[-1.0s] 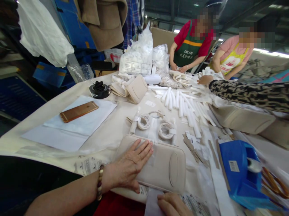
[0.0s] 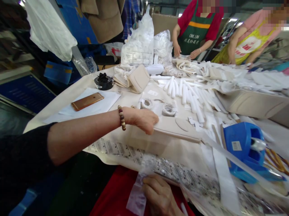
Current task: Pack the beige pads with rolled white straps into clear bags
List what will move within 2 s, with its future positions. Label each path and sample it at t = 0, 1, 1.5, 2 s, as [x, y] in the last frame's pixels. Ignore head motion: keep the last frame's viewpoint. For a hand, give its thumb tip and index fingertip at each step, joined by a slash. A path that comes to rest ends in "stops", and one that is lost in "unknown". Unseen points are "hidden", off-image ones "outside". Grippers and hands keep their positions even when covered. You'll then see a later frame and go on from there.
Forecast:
beige padded bag with rolled straps: [165, 127] [156, 146] stops
translucent wrapping strip: [141, 186] hidden hidden [149, 132]
left hand: [147, 130]/[152, 127] [150, 153]/[155, 135] [151, 155]/[155, 138] [151, 147]/[156, 138]

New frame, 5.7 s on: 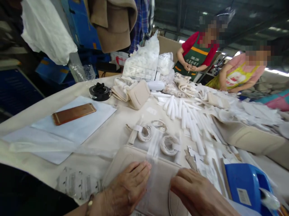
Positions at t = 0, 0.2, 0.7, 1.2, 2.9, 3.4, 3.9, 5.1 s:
translucent wrapping strip: [152, 174] [151, 167] [153, 169] [153, 160] [152, 169] [152, 169] [152, 169] [152, 156]

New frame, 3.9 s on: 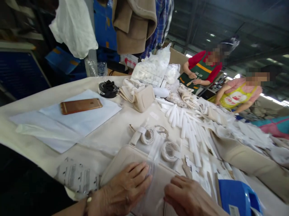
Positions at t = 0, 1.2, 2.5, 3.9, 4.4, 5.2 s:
translucent wrapping strip: [151, 168] [152, 160] [148, 174] stops
left hand: [146, 194]/[152, 179] [147, 188]/[151, 178] [138, 163]/[148, 155] [154, 134]/[150, 136] [150, 136]/[148, 138] [180, 149]/[175, 137]
right hand: [167, 196]/[171, 207] [156, 157]/[154, 152] [148, 210]/[143, 201] [145, 119]/[147, 118] [145, 118]/[148, 118] [176, 136]/[177, 137]

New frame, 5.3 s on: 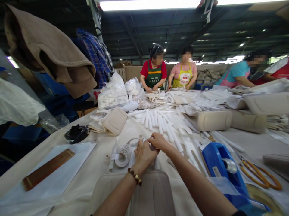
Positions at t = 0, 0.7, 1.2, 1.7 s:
left hand: [156, 149]/[149, 143] [154, 154]/[150, 145] [154, 158]/[149, 144] [135, 142]/[132, 142]
right hand: [147, 139]/[149, 139] [148, 139]/[150, 140] [148, 136]/[151, 140] [138, 143]/[141, 142]

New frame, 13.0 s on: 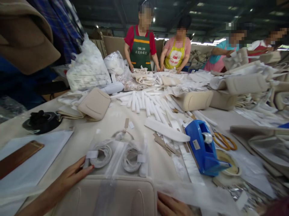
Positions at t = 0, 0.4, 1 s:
beige padded bag with rolled straps: [108, 198] [114, 196] [113, 190]
left hand: [92, 161]/[94, 159] [96, 159]/[95, 167] [90, 159]/[92, 156]

